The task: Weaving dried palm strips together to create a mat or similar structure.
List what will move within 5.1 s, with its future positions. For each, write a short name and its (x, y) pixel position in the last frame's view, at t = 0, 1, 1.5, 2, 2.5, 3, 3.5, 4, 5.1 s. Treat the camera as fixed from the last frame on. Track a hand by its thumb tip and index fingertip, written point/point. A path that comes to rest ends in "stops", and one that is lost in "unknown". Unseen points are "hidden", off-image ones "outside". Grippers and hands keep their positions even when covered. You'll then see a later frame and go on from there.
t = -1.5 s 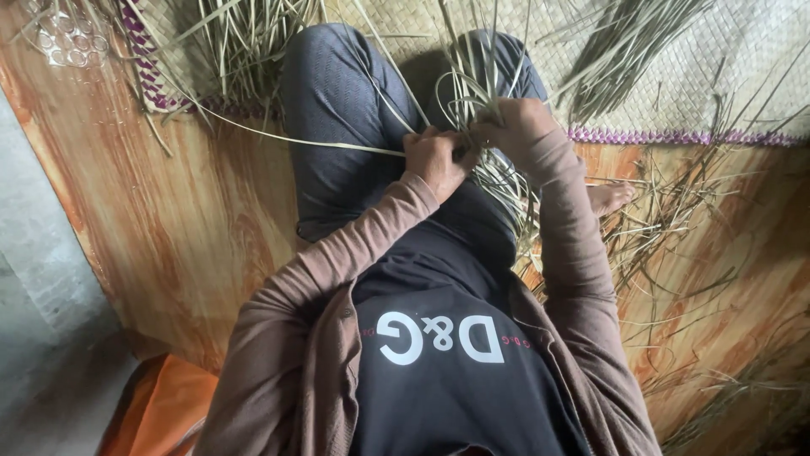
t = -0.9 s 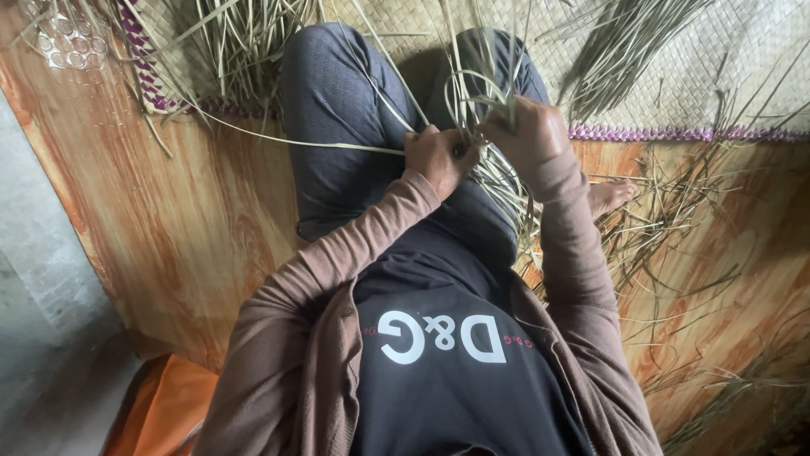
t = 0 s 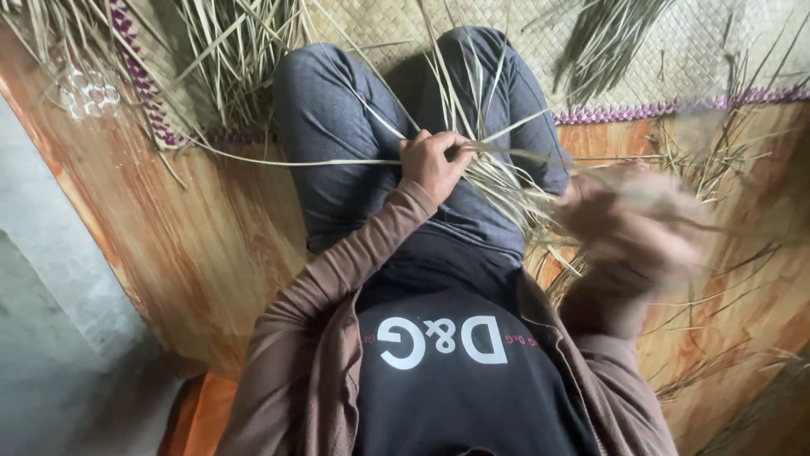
partly woven bunch of palm strips: (481, 157) (470, 156) (480, 162) (474, 161) (477, 161) (474, 163) (475, 168) (471, 168) (479, 175)
right hand: (657, 212)/(654, 199) (469, 174)/(481, 169) (580, 52)/(516, 51) (483, 152)/(491, 129) unknown

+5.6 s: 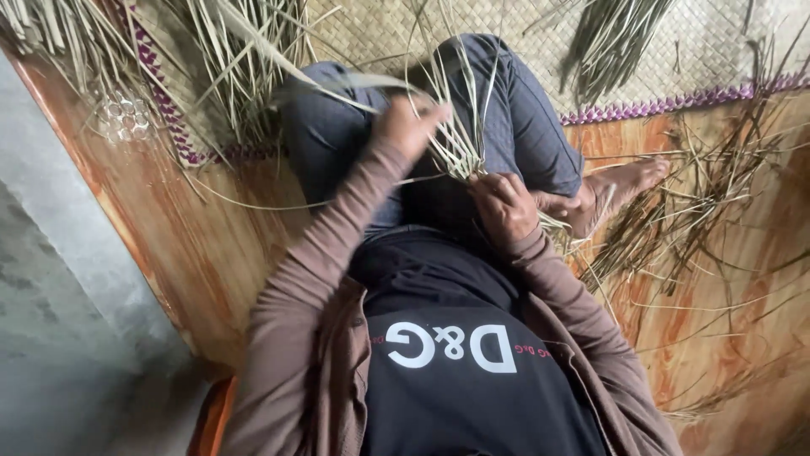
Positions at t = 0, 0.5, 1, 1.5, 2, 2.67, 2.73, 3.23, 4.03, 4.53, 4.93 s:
partly woven bunch of palm strips: (471, 172) (472, 167) (474, 163) (482, 168) (491, 163) (482, 134) (485, 137) (485, 139) (473, 154) (491, 165) (491, 165)
right hand: (468, 186)/(469, 181) (476, 186)/(476, 174) (469, 183)/(475, 169) (537, 236)/(543, 215) (562, 251)/(574, 197) (456, 160)/(462, 158) (458, 160)/(467, 159) (465, 165)/(471, 164) (463, 156)/(475, 155) (569, 119)/(618, 107) (565, 82)/(604, 69)

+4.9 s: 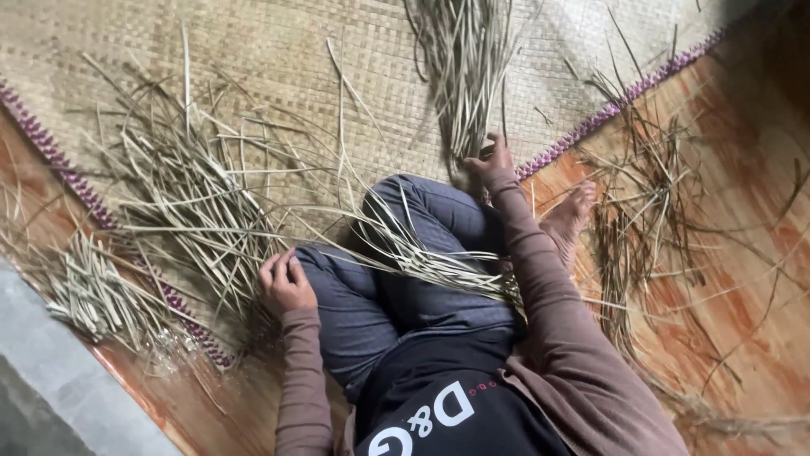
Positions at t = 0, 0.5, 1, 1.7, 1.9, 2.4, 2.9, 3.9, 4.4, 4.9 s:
single long dried palm strip: (504, 89) (503, 91) (500, 79) (485, 110) (406, 211) (385, 263) (375, 296) (376, 275) (382, 283) (362, 296)
left hand: (293, 258)/(293, 250) (292, 254)/(292, 246) (294, 254)/(293, 247) (350, 245)/(344, 234) (413, 244)/(422, 235) (382, 263)/(387, 257) (363, 303)/(364, 302) (374, 280)/(374, 279) (371, 296)/(373, 295) (325, 323)/(330, 324)
right hand: (464, 158)/(487, 132) (492, 146)/(499, 138) (481, 131)/(488, 131) (478, 176)/(479, 177) (431, 256)/(429, 250) (403, 264)/(405, 261) (412, 267)/(411, 264) (401, 254)/(394, 241) (440, 209)/(435, 207) (552, 139)/(549, 129)

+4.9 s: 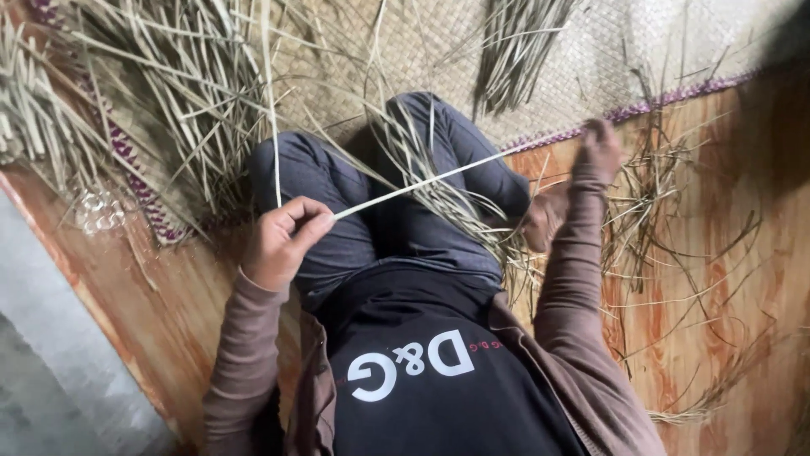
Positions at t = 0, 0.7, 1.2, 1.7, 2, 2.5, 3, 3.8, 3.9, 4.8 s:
partly woven bunch of palm strips: (433, 193) (433, 193) (433, 193) (433, 193) (433, 193) (433, 193) (433, 193) (433, 193) (433, 193) (429, 173)
single long dried palm strip: (361, 206) (371, 193) (315, 180) (251, 213) (291, 216) (317, 212) (317, 210) (334, 207) (342, 203) (332, 207)
left hand: (333, 219)/(337, 222) (422, 193)/(417, 192) (234, 190)/(235, 191) (52, 252)/(42, 257) (330, 188)/(333, 174) (402, 175)/(407, 169) (410, 173)/(410, 169) (405, 175)/(407, 177) (405, 178)/(406, 179) (413, 173)/(411, 171)
right hand: (586, 128)/(587, 118) (426, 200)/(430, 195) (461, 170)/(461, 173) (438, 168)/(435, 163) (417, 166)/(419, 159) (409, 168)/(414, 158) (409, 170)/(413, 161) (429, 138)/(430, 136) (464, 112)/(462, 113) (425, 164)/(428, 159)

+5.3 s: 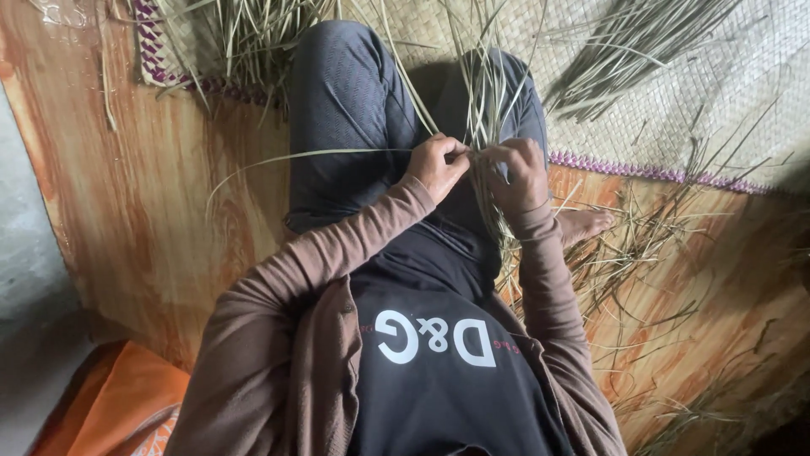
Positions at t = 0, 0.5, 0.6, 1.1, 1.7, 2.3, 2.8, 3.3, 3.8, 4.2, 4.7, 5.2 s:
single long dried palm strip: (361, 149) (365, 153) (364, 152) (366, 150) (367, 151) (371, 150) (371, 155) (367, 155) (365, 157) (367, 159) (368, 164) (373, 163)
right hand: (484, 156)/(486, 154) (482, 149)/(485, 149) (479, 147)/(481, 142) (489, 169)/(479, 162) (488, 133)/(490, 126) (485, 176)/(483, 169) (493, 139)/(493, 148) (668, 136)/(656, 129) (487, 150)/(500, 147) (489, 177)/(492, 188) (507, 230)/(508, 230) (523, 318)/(526, 318)

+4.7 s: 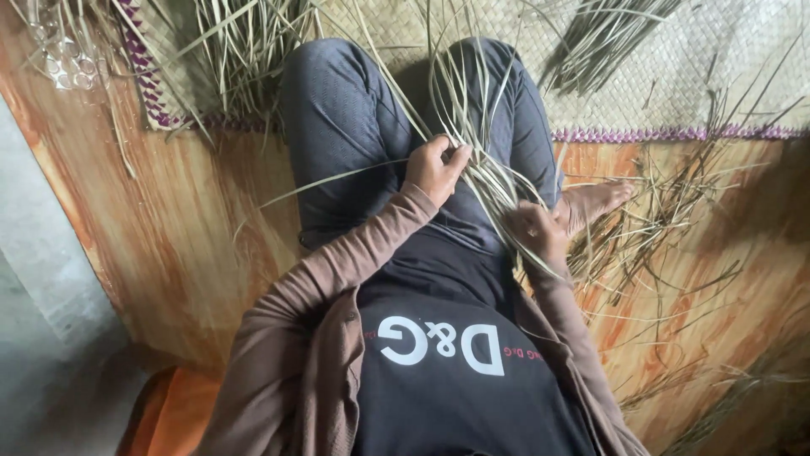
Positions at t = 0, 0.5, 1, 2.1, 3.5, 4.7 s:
single long dried palm strip: (361, 170) (366, 167) (359, 170) (413, 164) hidden hidden
right hand: (513, 217)/(513, 217) (549, 301)/(552, 300) (460, 201)/(490, 171) (462, 179)/(481, 175) (465, 190)/(483, 171) (504, 241)/(504, 230)

